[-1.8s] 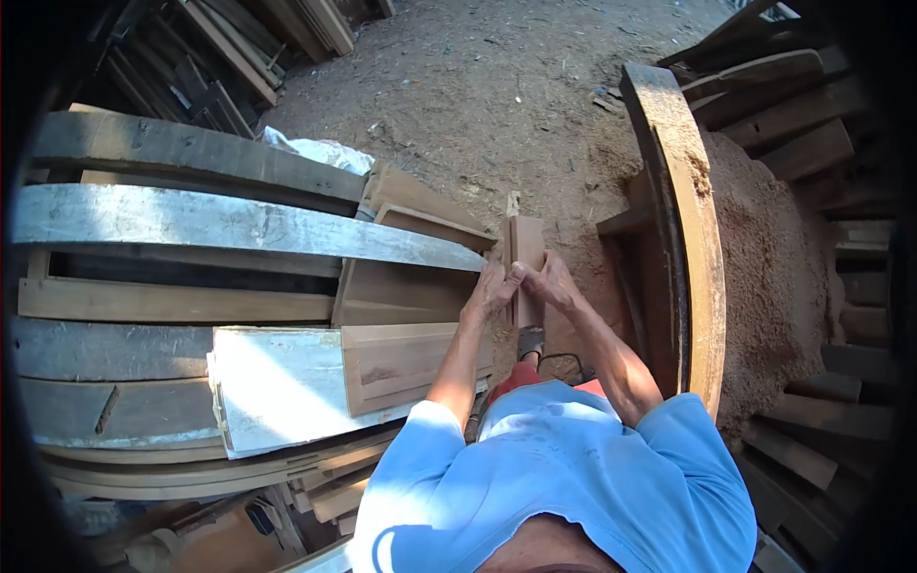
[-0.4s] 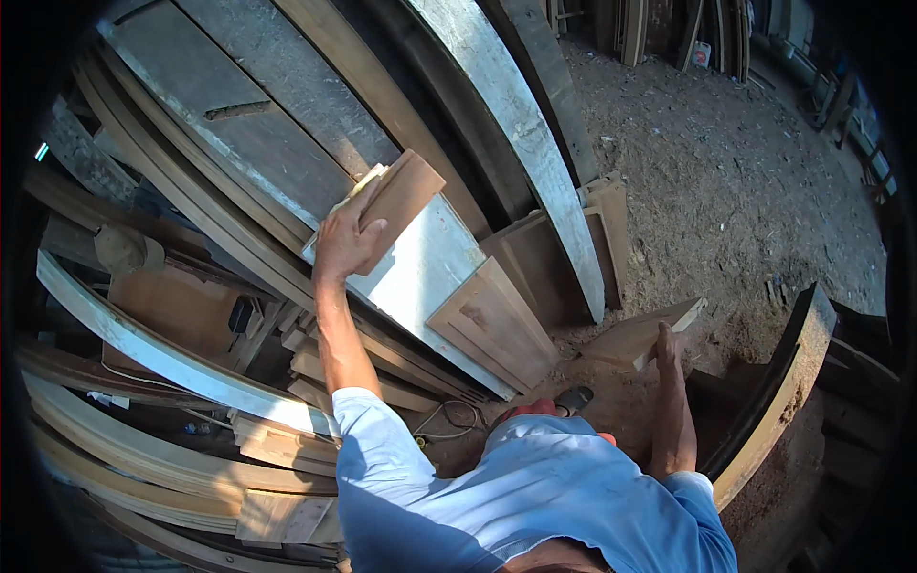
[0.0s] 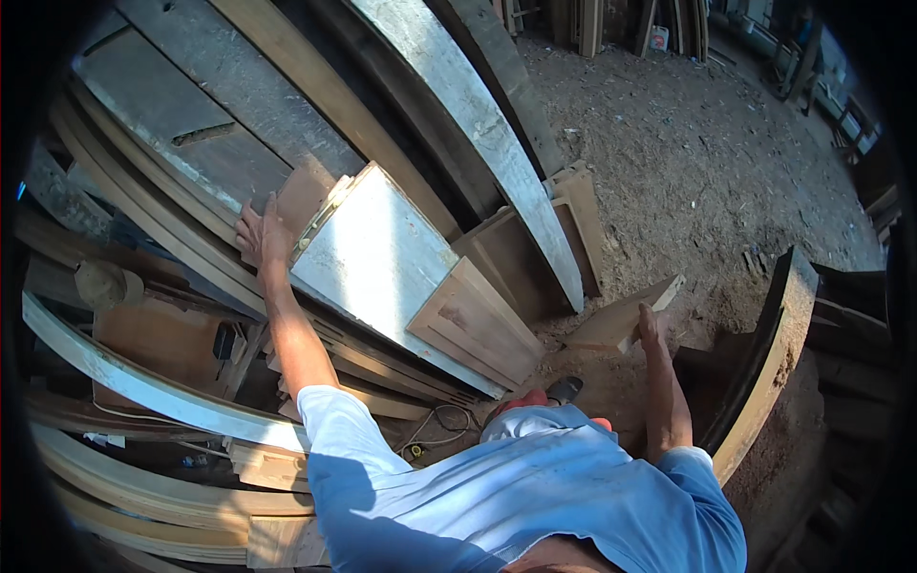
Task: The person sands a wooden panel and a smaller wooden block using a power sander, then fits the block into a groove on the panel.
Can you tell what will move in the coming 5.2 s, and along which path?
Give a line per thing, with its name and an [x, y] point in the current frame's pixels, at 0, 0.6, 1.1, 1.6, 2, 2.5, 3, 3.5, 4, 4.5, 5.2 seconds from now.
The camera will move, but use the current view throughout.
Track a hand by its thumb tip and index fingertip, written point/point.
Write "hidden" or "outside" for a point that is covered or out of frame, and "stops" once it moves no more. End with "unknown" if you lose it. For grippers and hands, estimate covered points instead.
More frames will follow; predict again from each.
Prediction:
small reddish-brown wooden block: [297, 205] [331, 226] stops
wide pale wooden panel: [628, 318] [603, 340] [583, 342] [581, 342] [581, 339] [575, 331] [562, 317] [630, 350] [653, 375] [655, 381] [668, 380]
left hand: [275, 224]/[269, 198] [589, 316]/[579, 275] [588, 337]/[598, 304] [587, 331]/[595, 301] [585, 330]/[595, 298] [547, 308]/[555, 279] [432, 331]/[438, 275] unknown
right hand: [641, 305]/[645, 312] [589, 340]/[599, 350] [591, 380]/[589, 364] [708, 505]/[707, 485] [684, 496]/[653, 482] [621, 400]/[615, 401] [632, 340]/[613, 329] [656, 363]/[650, 365] [667, 387]/[664, 385] stops

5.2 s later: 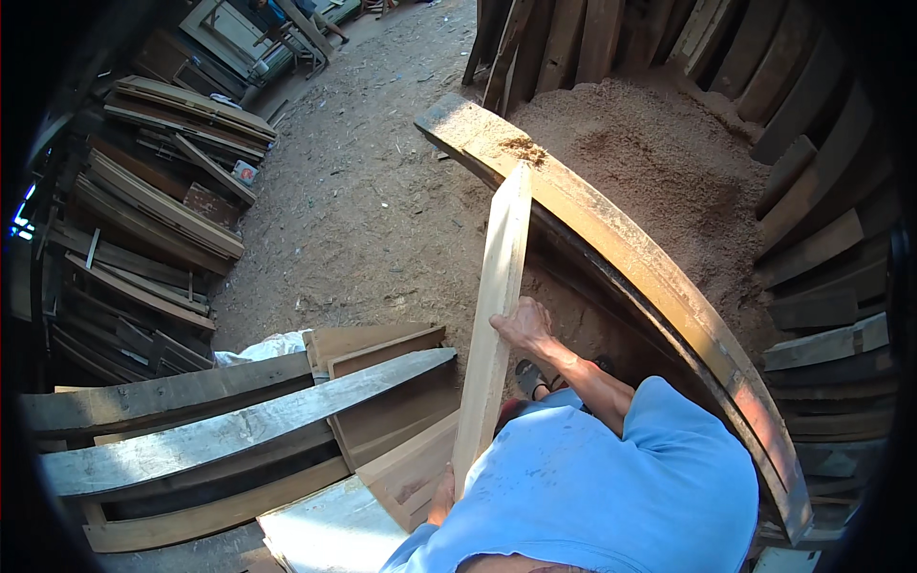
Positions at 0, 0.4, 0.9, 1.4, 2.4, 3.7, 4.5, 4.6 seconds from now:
wide pale wooden panel: [496, 315] [492, 317] [497, 329] [521, 336] [554, 324] [525, 327] [533, 339] [534, 339]
right hand: [496, 319]/[504, 313] [533, 294]/[535, 299] [588, 283]/[577, 283] [569, 294]/[568, 279] [621, 264]/[603, 255] [606, 261]/[584, 264] [618, 265]/[597, 265] [619, 265]/[598, 264]

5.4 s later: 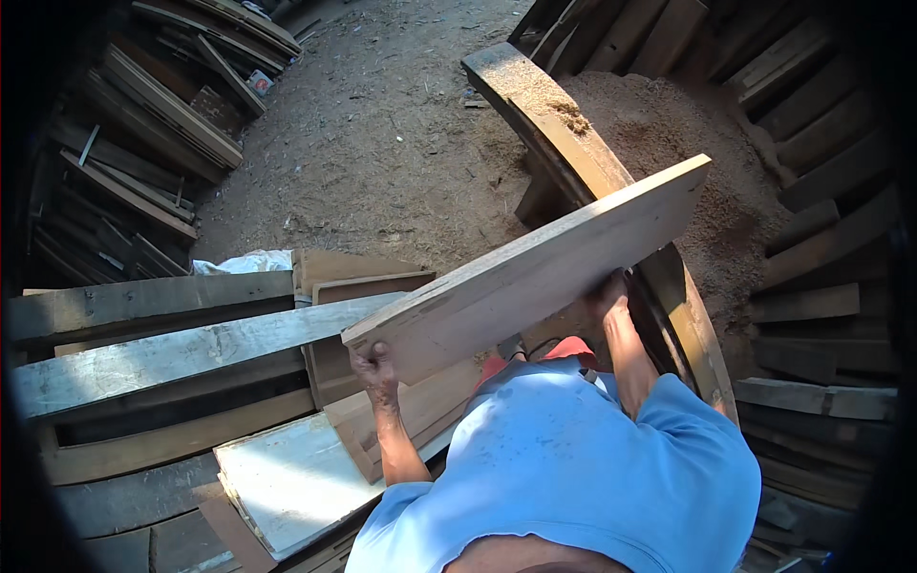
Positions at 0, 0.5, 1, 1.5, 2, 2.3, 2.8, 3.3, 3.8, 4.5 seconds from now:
wide pale wooden panel: [537, 272] [524, 288] [467, 313] [474, 311] [468, 307] [474, 303] [474, 303] [544, 252] [616, 162] [597, 141]
long yellow-brown wooden beam: [685, 294] [685, 294] [685, 294] [685, 294] [685, 294] [693, 308] [689, 294] [678, 294] [662, 252] [725, 303]
left hand: [381, 343]/[369, 328] [379, 349]/[392, 361] [326, 411]/[338, 406] [332, 396]/[344, 392] [319, 380]/[331, 378] [320, 371]/[334, 371] [321, 368]/[326, 372] [405, 297]/[417, 297] [498, 167]/[507, 173] [497, 150]/[494, 164]
right hand: [616, 261]/[592, 252] [627, 245]/[603, 244] [543, 282]/[532, 283] [550, 292]/[541, 295] [584, 313]/[592, 322] [657, 317]/[683, 286] [664, 319]/[687, 287] [658, 322]/[679, 296] [659, 331]/[682, 304] [637, 310]/[671, 293]

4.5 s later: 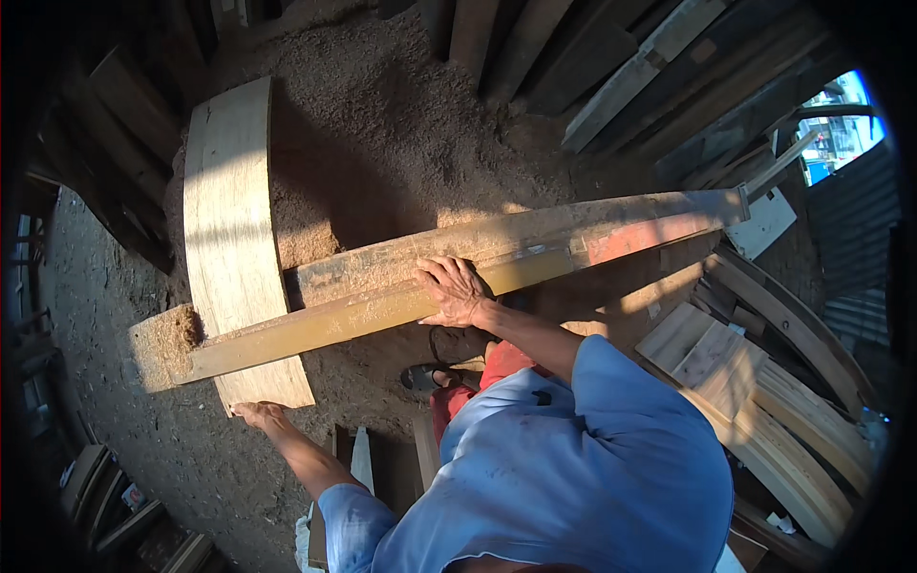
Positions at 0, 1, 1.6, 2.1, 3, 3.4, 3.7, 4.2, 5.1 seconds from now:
wide pale wooden panel: [232, 244] [239, 263] stops
long yellow-brown wooden beam: [458, 282] [407, 296] [476, 267] [474, 282] [471, 266] [414, 291] [354, 316] [299, 338] [299, 338]
red electric planer-style power sander: hidden [506, 307] [506, 307] hidden hidden [461, 347] [432, 361] [333, 434] [287, 393]
left hand: [229, 407]/[242, 397] [311, 378]/[318, 374] [367, 288]/[352, 261] [371, 296]/[356, 270] [380, 290]/[365, 264] [382, 278]/[363, 262] [358, 305]/[323, 286] [309, 476]/[309, 481] [306, 414]/[297, 424]
right hand: [425, 322]/[419, 270] [427, 295]/[411, 248] [466, 364]/[465, 340] [525, 354]/[529, 341] [519, 328]/[514, 309] [472, 349]/[471, 339] [428, 385]/[421, 366] [346, 461]/[341, 449] [298, 431]/[285, 415]

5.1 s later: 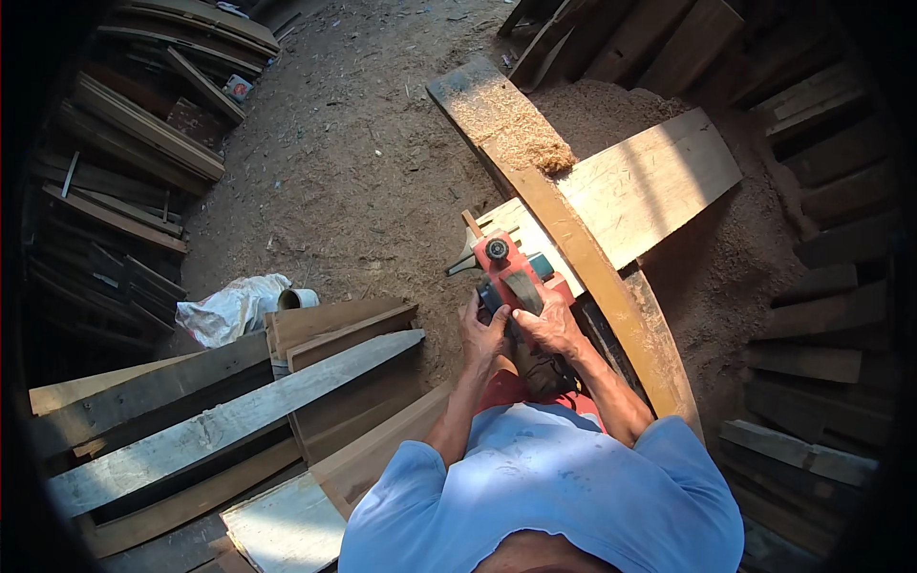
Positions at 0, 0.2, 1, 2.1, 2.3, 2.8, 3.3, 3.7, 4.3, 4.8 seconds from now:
red electric planer-style power sander: [514, 276] [499, 255] [520, 300] [524, 301] [499, 255] [507, 269] [496, 252] [490, 238] [517, 291] [481, 227]
left hand: [510, 307]/[477, 291] [493, 283]/[472, 272] [512, 326]/[493, 310] [515, 333]/[492, 317] [487, 288]/[470, 274] [498, 301]/[482, 286] [485, 284]/[471, 271] [483, 271]/[472, 260] [511, 323]/[491, 309] [474, 258]/[460, 250]
right hand: [519, 314]/[519, 291] [502, 286]/[502, 251] [524, 337]/[527, 320] [527, 339]/[530, 325] [498, 289]/[500, 270] [508, 304]/[509, 281] [494, 286]/[498, 269] [488, 273]/[493, 242] [519, 329]/[523, 313] [477, 256]/[481, 240]

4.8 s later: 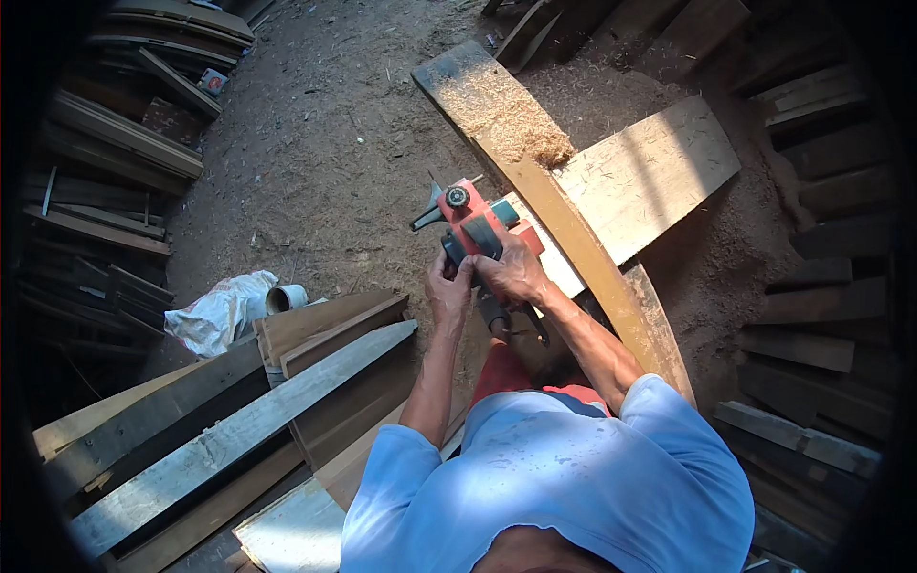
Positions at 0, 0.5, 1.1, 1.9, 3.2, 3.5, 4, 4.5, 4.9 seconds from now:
red electric planer-style power sander: [480, 229] [533, 322] [471, 216] [525, 305] [488, 244] [480, 226] [518, 295] [485, 235] [534, 326]
left hand: [470, 258]/[454, 248] [527, 355]/[502, 335] [460, 242]/[451, 235] [517, 332]/[492, 317] [477, 274]/[466, 264] [470, 254]/[462, 244] [507, 325]/[486, 308] [474, 266]/[460, 254] [524, 353]/[501, 335]
right hand: [476, 260]/[479, 240] [538, 363]/[542, 347] [463, 244]/[471, 232] [528, 345]/[532, 330] [485, 280]/[489, 261] [473, 259]/[478, 240] [518, 335]/[525, 322] [480, 271]/[487, 254] [534, 365]/[543, 349]

